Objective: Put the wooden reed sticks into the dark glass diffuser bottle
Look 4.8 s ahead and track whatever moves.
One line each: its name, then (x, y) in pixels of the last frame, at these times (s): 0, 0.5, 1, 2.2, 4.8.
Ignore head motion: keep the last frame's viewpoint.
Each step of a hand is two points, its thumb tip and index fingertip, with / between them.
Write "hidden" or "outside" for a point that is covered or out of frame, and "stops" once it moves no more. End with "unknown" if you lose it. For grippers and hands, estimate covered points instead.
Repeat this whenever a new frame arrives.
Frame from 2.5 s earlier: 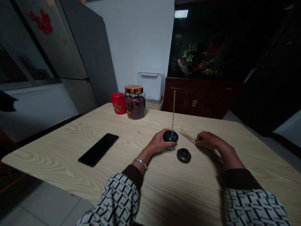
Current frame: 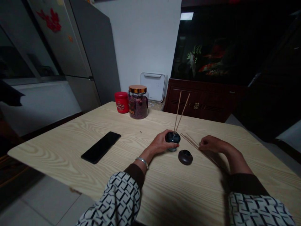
wooden reed stick: (206, 151) (220, 106) (197, 110) (187, 115) hidden
right hand: (201, 148)/(204, 149) (215, 107)/(218, 109) (191, 115)/(194, 116) (197, 148)/(197, 148) (197, 142)/(199, 143)

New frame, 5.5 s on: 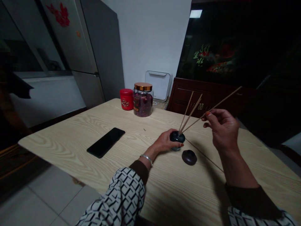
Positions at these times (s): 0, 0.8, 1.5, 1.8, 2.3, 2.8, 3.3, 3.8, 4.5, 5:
dark glass diffuser bottle: (177, 140) (177, 140) (177, 140) (177, 140) (177, 140) (177, 139) (179, 132) (180, 129) stops
bunch of wooden reed sticks: hidden hidden hidden hidden (193, 111) (192, 113) (195, 108) (196, 105) stops
wooden reed stick: (212, 109) (194, 113) hidden hidden hidden hidden hidden hidden hidden hidden
wooden reed stick: (206, 156) (207, 157) (218, 119) (228, 106) (193, 113) hidden hidden hidden hidden hidden
left hand: (183, 146)/(180, 133) (183, 146)/(180, 133) (183, 146)/(180, 133) (183, 146)/(180, 132) (183, 146)/(179, 133) (182, 146)/(180, 132) (179, 144)/(173, 128) (174, 139)/(174, 137) unknown
right hand: (206, 113)/(209, 113) (203, 150)/(202, 149) (218, 119)/(220, 120) (220, 110)/(222, 112) (187, 123)/(189, 125) (179, 140)/(178, 133) (180, 129)/(182, 126) (188, 132)/(189, 134) unknown

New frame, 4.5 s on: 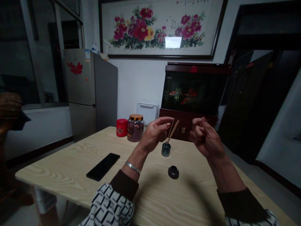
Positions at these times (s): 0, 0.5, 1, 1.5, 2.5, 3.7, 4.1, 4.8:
dark glass diffuser bottle: (166, 149) (166, 149) (166, 149) (166, 149) (166, 149) (163, 157) (162, 159) (162, 159)
round dark bottle cap: (174, 172) (174, 172) (174, 172) (174, 172) (174, 172) (173, 171) (172, 145) (164, 149)
bunch of wooden reed sticks: (173, 130) (173, 130) (173, 130) (173, 130) (187, 142) (176, 166) stops
left hand: (170, 123)/(173, 119) (157, 79)/(152, 62) (162, 147)/(161, 129) (159, 142)/(160, 128) (161, 152)/(160, 146) (166, 161)/(163, 151) (166, 164)/(163, 153) (165, 164)/(164, 153)
right hand: (201, 117)/(195, 122) (258, 88)/(258, 52) (198, 146)/(192, 126) (193, 145)/(190, 129) (187, 144)/(188, 147) (172, 172)/(169, 162) (168, 148)/(168, 141) (163, 151)/(162, 144)

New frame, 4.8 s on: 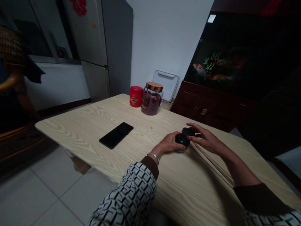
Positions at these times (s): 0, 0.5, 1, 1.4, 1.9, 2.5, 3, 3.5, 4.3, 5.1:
dark glass diffuser bottle: (182, 143) (183, 143) (182, 142) (182, 142) (181, 142) (183, 142) (198, 147) (198, 147) (185, 142) (183, 143)
round dark bottle cap: (188, 132) (188, 133) (188, 134) (187, 134) (187, 134) (188, 135) (202, 137) (202, 137) (189, 133) (190, 135)
left hand: (187, 149)/(184, 136) (186, 149)/(185, 137) (187, 149)/(185, 136) (187, 149)/(185, 137) (186, 149)/(185, 137) (185, 151)/(184, 135) (188, 98)/(176, 118) (176, 89)/(177, 116) (189, 148)/(186, 138) (188, 148)/(184, 138)
right hand: (188, 136)/(186, 126) (182, 134)/(188, 130) (201, 121)/(201, 121) (188, 139)/(185, 126) (186, 139)/(185, 129) (189, 142)/(189, 139) (279, 116)/(248, 139) outside/(261, 136) (182, 135)/(188, 132) (187, 141)/(183, 125)

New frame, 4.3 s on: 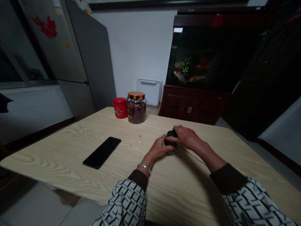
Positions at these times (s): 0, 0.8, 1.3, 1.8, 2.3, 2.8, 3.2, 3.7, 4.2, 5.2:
round dark bottle cap: (172, 135) (172, 136) (172, 135) (174, 134) (172, 134) (181, 128) (184, 164) (184, 169) stops
wooden reed stick: hidden hidden hidden hidden hidden hidden hidden hidden (200, 148) (182, 117)
right hand: (167, 137)/(173, 133) (171, 143)/(166, 128) (170, 140)/(171, 131) (174, 141)/(168, 133) (168, 137)/(174, 133) (181, 133)/(180, 122) (182, 171)/(188, 164) (205, 160)/(204, 163) (199, 147)/(199, 149) (178, 125)/(179, 126)

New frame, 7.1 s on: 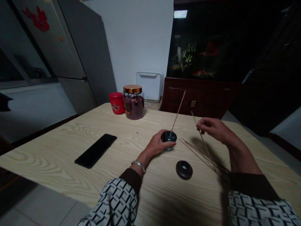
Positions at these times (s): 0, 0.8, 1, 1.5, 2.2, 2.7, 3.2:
wooden reed stick: (202, 137) (195, 110) (183, 114) (186, 114) stops
wooden reed stick: (200, 158) (200, 158) (200, 158) (195, 169) (210, 114) (200, 107) (185, 114)
right hand: (198, 128)/(199, 129) (197, 106)/(199, 108) (183, 115)/(185, 116) (189, 158)/(188, 156) (213, 111)/(214, 113) (196, 111)/(197, 112) (189, 136)/(191, 136)

